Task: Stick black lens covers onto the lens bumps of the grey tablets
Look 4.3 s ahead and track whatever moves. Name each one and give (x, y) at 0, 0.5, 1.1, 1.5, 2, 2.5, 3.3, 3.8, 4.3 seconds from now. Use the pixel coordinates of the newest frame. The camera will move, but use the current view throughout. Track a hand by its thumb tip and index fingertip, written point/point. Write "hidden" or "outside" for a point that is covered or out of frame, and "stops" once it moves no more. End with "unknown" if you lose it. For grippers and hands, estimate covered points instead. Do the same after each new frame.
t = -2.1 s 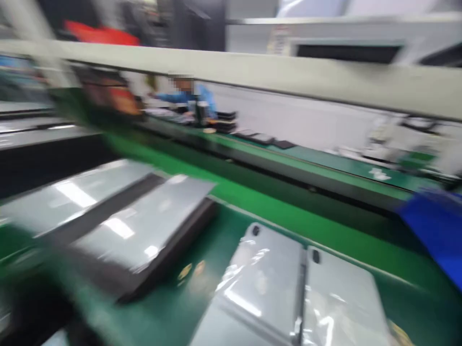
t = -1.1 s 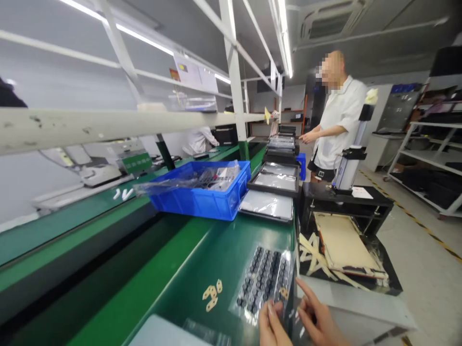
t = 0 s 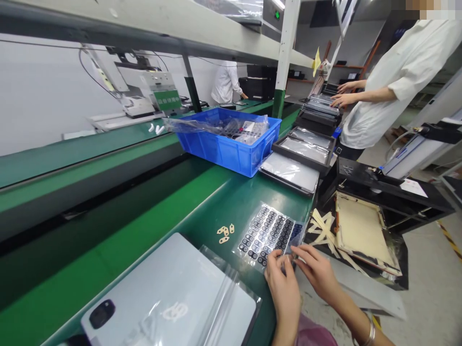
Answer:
clear sheet of black lens covers: (269, 236) (267, 236) (264, 237) (265, 238) (262, 237) (262, 236) (265, 246) stops
black lens cover: hidden hidden hidden hidden (292, 252) (281, 258) (288, 266) outside hidden
left hand: (285, 259)/(282, 254) (279, 260)/(280, 255) (271, 258)/(269, 258) (280, 260)/(275, 255) (275, 260)/(272, 254) (272, 261)/(268, 253) (285, 286)/(280, 268) unknown
right hand: (300, 260)/(290, 252) (303, 259)/(298, 258) (303, 245)/(309, 229) (289, 255)/(290, 258) (298, 249)/(297, 257) (286, 255)/(283, 262) (292, 271)/(288, 276) unknown

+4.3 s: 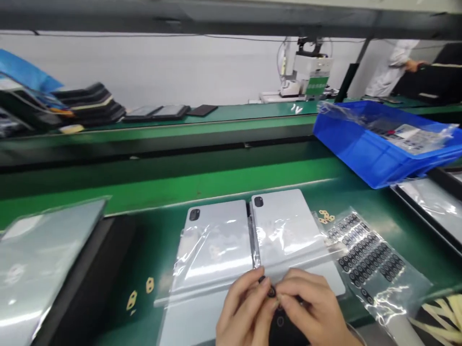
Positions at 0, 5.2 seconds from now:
black lens cover: (271, 290) (257, 202)
left hand: (266, 296)/(267, 285) (255, 194)/(258, 199)

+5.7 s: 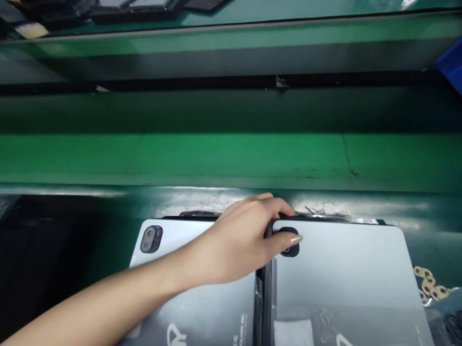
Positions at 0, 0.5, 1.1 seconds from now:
black lens cover: (289, 241) (290, 238) (304, 325)
left hand: (297, 230)/(293, 222) (297, 231)/(291, 214) outside

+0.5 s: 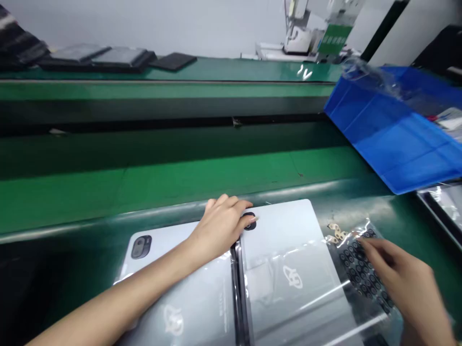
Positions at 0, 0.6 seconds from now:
black lens cover: (249, 221) (247, 239)
left hand: (253, 215)/(251, 209) (238, 293)/(248, 278)

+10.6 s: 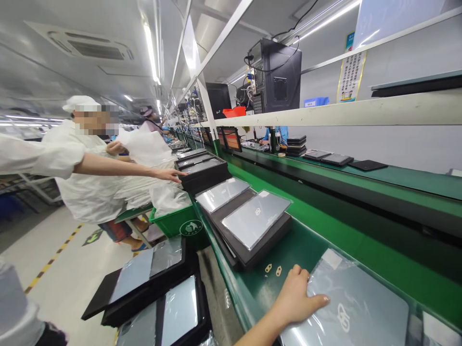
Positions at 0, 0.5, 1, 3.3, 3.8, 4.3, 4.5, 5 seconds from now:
grey tablet in plastic sleeve: (350, 312) (353, 319) (344, 322) hidden hidden hidden hidden hidden
grey tablet in plastic sleeve: (442, 334) outside outside hidden hidden hidden hidden hidden
left hand: (329, 303)/(314, 284) (329, 303)/(317, 284) (329, 281)/(323, 270) unknown

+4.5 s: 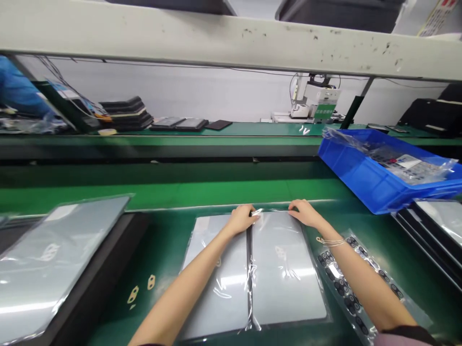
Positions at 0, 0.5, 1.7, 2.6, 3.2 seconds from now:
clear plastic tablet sleeve: (284, 267) (287, 302) (288, 292) (286, 297) (286, 297)
clear plastic tablet sleeve: (217, 277) (217, 277) (217, 277) (212, 275) (191, 308)
left hand: (259, 215)/(257, 212) outside/(256, 290) (257, 276)/(261, 266) (198, 230)/(195, 230) (137, 316)/(137, 322)
right hand: (288, 210)/(287, 212) (363, 311)/(369, 328) (311, 262)/(299, 251) (265, 229)/(260, 220) (253, 257)/(240, 239)

